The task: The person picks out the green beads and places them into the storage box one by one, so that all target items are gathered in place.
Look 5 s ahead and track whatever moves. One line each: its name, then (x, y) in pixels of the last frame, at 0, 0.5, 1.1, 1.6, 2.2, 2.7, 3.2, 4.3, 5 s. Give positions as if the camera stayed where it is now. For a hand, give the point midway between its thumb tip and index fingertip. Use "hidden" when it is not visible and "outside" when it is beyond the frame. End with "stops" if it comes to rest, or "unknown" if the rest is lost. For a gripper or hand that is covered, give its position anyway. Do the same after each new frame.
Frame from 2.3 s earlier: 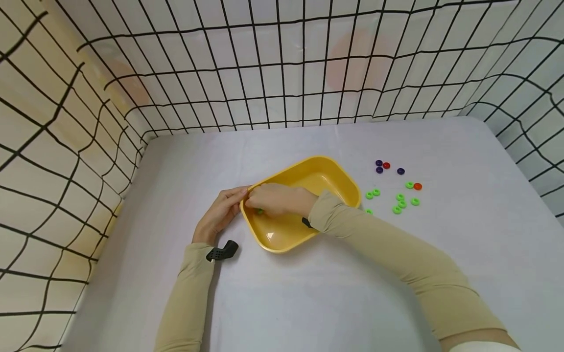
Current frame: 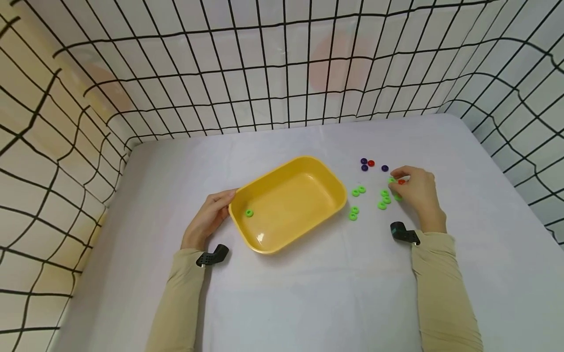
green ring bead: (392, 180) (393, 171) (258, 196) hidden hidden (256, 208) stops
right hand: (394, 179) (394, 170) (264, 196) (256, 211) (257, 211) (306, 155) (397, 170) (399, 197) (398, 197)

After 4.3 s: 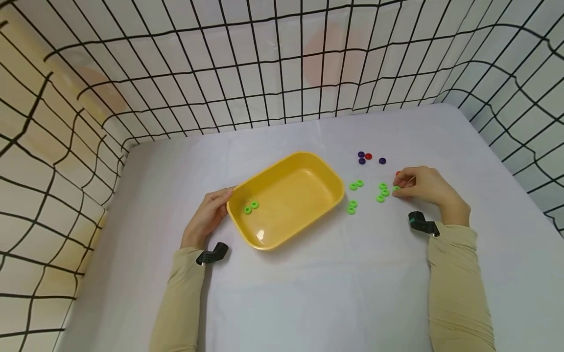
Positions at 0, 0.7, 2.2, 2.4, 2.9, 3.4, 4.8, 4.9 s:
green ring bead: (397, 189) (396, 188) (395, 188) (395, 188) (392, 169) (307, 165) (270, 197) (271, 196)
right hand: (397, 190) (396, 189) (397, 188) (397, 189) (392, 169) (310, 167) (269, 194) (271, 191)

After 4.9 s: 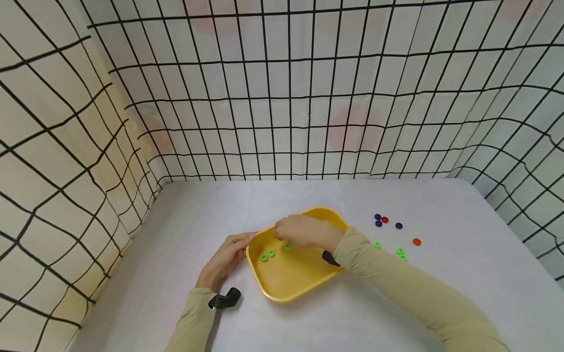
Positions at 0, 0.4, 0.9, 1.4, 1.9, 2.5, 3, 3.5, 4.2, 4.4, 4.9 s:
green ring bead: (403, 257) (403, 257) (403, 257) (403, 257) (399, 256) (402, 239) (351, 221) (306, 228) (299, 245) stops
right hand: (288, 242) (340, 221) (415, 246) (409, 255) (399, 255) (403, 240) (353, 223) (308, 229) (302, 246) (301, 244) (307, 238)

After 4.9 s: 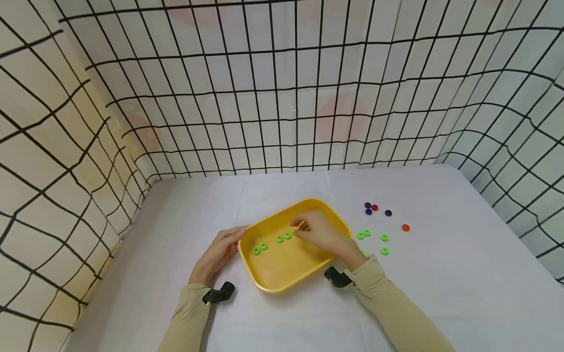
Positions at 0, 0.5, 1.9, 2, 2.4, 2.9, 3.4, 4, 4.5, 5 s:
green ring bead: (384, 238) (384, 238) (380, 239) (380, 238) (379, 236) (375, 235) (372, 223) (332, 210) (305, 209) (294, 214)
right hand: (298, 229) (377, 210) (384, 238) (383, 238) (382, 238) (380, 234) (379, 221) (336, 212) (308, 211) (299, 214)

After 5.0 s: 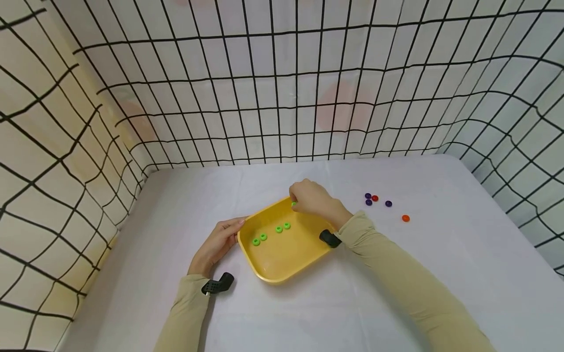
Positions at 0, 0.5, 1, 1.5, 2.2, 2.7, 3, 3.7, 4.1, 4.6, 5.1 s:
green ring bead: (293, 204) (294, 209) (295, 213) (296, 218) (296, 218) (296, 218) (296, 218) (296, 218) (296, 218) (296, 218) hidden
green ring bead: (385, 242) (385, 242) (385, 242) (385, 242) (385, 242) (385, 242) (385, 241) (384, 241) (383, 235) (352, 202) (283, 218)
right hand: (299, 205) (296, 206) (296, 209) (320, 192) (381, 226) (384, 239) (386, 240) (386, 241) (385, 235) (354, 204) (286, 220)

